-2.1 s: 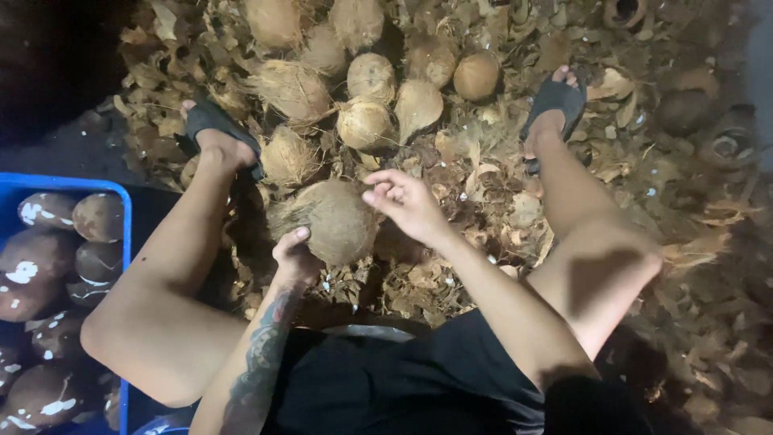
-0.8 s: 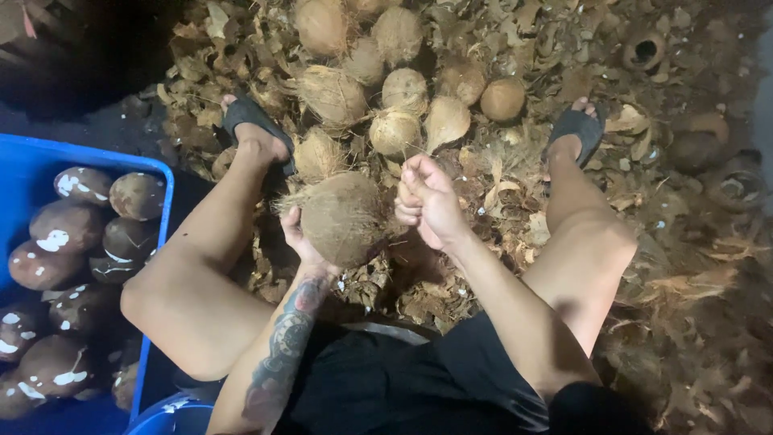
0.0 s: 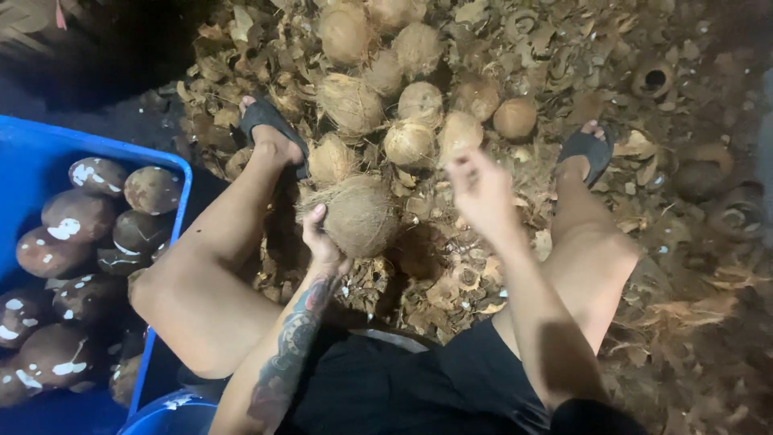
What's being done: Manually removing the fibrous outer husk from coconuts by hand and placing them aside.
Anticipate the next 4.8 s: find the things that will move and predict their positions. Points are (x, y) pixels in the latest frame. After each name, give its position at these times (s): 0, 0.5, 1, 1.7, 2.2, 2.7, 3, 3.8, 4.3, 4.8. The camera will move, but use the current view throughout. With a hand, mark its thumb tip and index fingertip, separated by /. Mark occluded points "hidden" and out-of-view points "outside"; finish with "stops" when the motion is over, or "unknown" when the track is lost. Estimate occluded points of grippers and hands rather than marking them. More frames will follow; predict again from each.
brown fibrous coconut: (359, 215) (374, 220) (348, 208) (350, 213) (358, 213) (391, 221) (383, 226) (399, 228) (402, 237) (385, 230)
left hand: (321, 205)/(343, 188) (348, 206)/(362, 202) (310, 200)/(332, 189) (310, 202)/(336, 188) (326, 196)/(341, 187) (374, 229)/(370, 184) (377, 222)/(371, 185) (383, 225)/(386, 183) (401, 229)/(397, 193) (379, 222)/(365, 201)
right hand: (449, 165)/(447, 161) (399, 196)/(400, 199) (413, 189)/(412, 185) (441, 176)/(443, 174) (437, 198)/(445, 188) (418, 186)/(417, 192) (412, 200)/(409, 220) (435, 191)/(436, 185) (424, 193)/(429, 187) (546, 174)/(551, 169)

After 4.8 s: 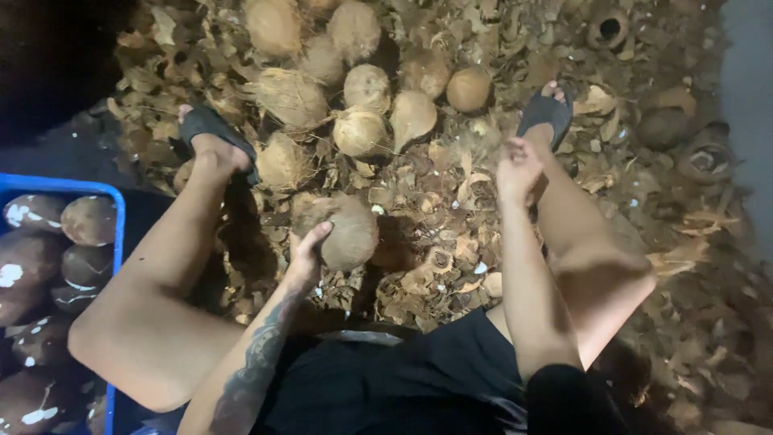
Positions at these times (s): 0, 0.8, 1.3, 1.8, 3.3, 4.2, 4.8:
brown fibrous coconut: (342, 231) (347, 237) (349, 232) (364, 240) (362, 243) (363, 252) (353, 252)
left hand: (333, 224)/(318, 204) (327, 231)/(324, 221) (362, 257)/(340, 205) (376, 265)/(356, 205) (361, 270)/(349, 207) (356, 283)/(350, 206) (347, 243)/(352, 204)
right hand: (504, 146)/(509, 140) (413, 173)/(413, 167) (360, 212)/(354, 200) (369, 215)/(371, 209) (375, 230)/(370, 208) (378, 200)/(384, 205) (356, 205)/(363, 205)

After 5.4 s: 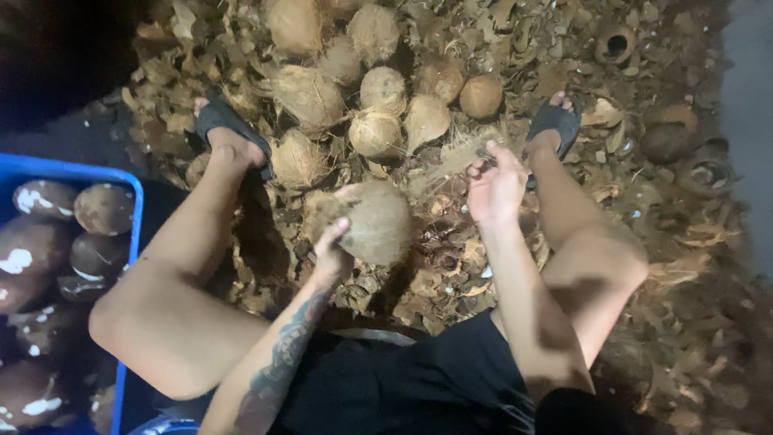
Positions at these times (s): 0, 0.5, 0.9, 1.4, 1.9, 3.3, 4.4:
brown fibrous coconut: (372, 222) (369, 237) (361, 234) (358, 230) (367, 247) (344, 228) (340, 226)
left hand: (342, 199)/(360, 195) (342, 228)/(356, 206) (337, 217)/(350, 216) (331, 213)/(351, 208) (357, 237)/(360, 199) (304, 216)/(334, 200) (297, 214)/(330, 198)
right hand: (488, 139)/(494, 149) (617, 140)/(635, 135) (531, 170)/(528, 170) (435, 187)/(432, 182) (371, 229)/(363, 221) (388, 197)/(380, 192) (386, 174)/(387, 176)

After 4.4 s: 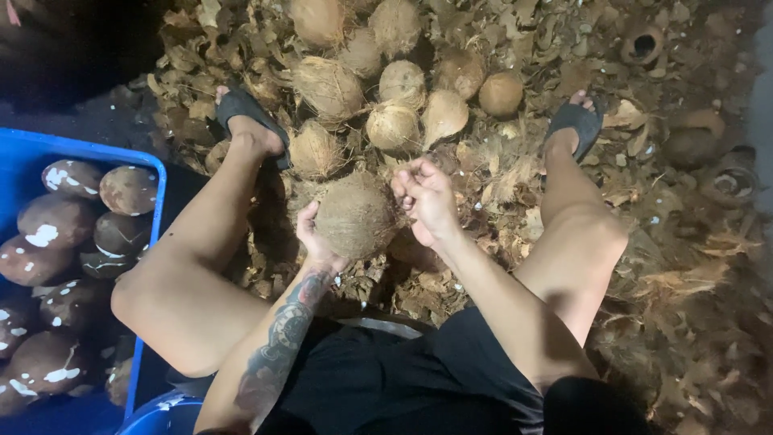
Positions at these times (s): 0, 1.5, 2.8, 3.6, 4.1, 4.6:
brown fibrous coconut: (355, 216) (350, 206) (349, 205) (360, 209) (369, 206) (401, 197)
left hand: (314, 202)/(347, 189) (310, 197)/(337, 185) (311, 199)/(337, 187) (323, 195)/(342, 187) (338, 181)/(354, 178) (346, 213)/(357, 187)
right hand: (403, 167)/(405, 169) (396, 179)/(395, 180) (420, 163)/(410, 161) (473, 178)/(488, 171) (366, 245)/(371, 164) (432, 161)/(408, 150)

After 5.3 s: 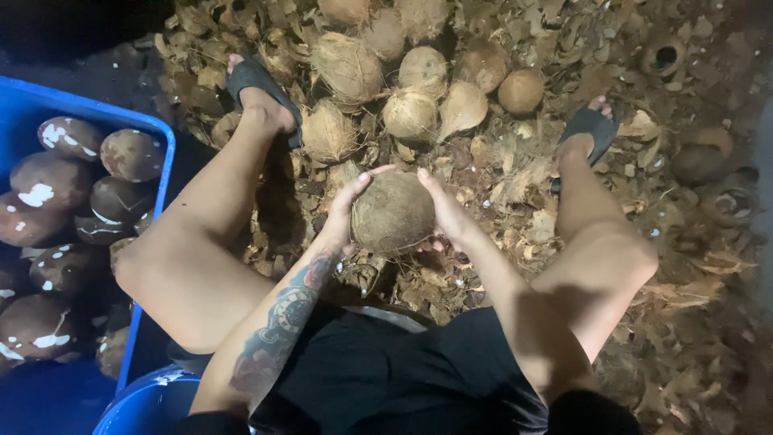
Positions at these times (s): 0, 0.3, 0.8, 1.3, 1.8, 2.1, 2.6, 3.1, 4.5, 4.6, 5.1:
brown fibrous coconut: (393, 211) (382, 202) (374, 195) (385, 196) (366, 190) (370, 193) (389, 206) (357, 184) (364, 194) (366, 192) (359, 189)
left hand: (368, 171)/(393, 157) (368, 165)/(366, 162) (341, 161)/(360, 169) (350, 166)/(370, 169) (329, 169)/(355, 168) (336, 171)/(361, 172) (359, 175)/(373, 177) (321, 166)/(344, 161) (331, 170)/(350, 168) (328, 170)/(350, 168) (323, 170)/(345, 167)
right hand: (415, 169)/(413, 179) (401, 213)/(407, 189) (434, 219)/(427, 224) (497, 226)/(496, 232) (446, 196)/(435, 186) (410, 209)/(414, 205) (460, 233)/(459, 234) (426, 191)/(420, 189) (411, 219)/(409, 220) (427, 222)/(437, 226) (385, 212)/(378, 199)

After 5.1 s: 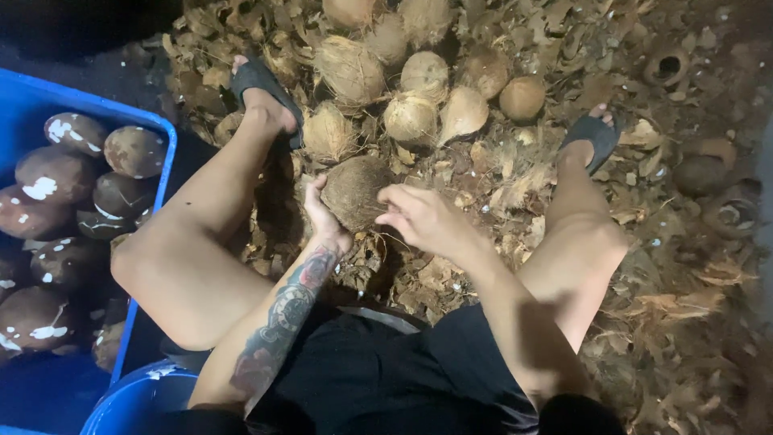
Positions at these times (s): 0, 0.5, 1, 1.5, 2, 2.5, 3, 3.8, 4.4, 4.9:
brown fibrous coconut: (359, 193) (358, 191) (364, 196) (368, 197) (360, 196) (356, 189) (361, 193) (367, 199) (382, 211) (380, 208)
left hand: (323, 174)/(346, 171) (320, 172)/(341, 171) (327, 173)/(340, 171) (331, 175)/(348, 174) (324, 175)/(341, 172) (319, 173)/(342, 166) (325, 173)/(344, 169) (335, 174)/(349, 157) (363, 186)/(380, 165) (354, 189)/(375, 164)
right hand: (383, 217)/(377, 204) (405, 209)/(401, 209) (375, 222)/(381, 222) (418, 216)/(416, 209) (392, 216)/(393, 218) (424, 227)/(423, 233) (383, 198)/(377, 198) (434, 189)/(436, 190) (456, 192)/(461, 184) (505, 186)/(507, 181)

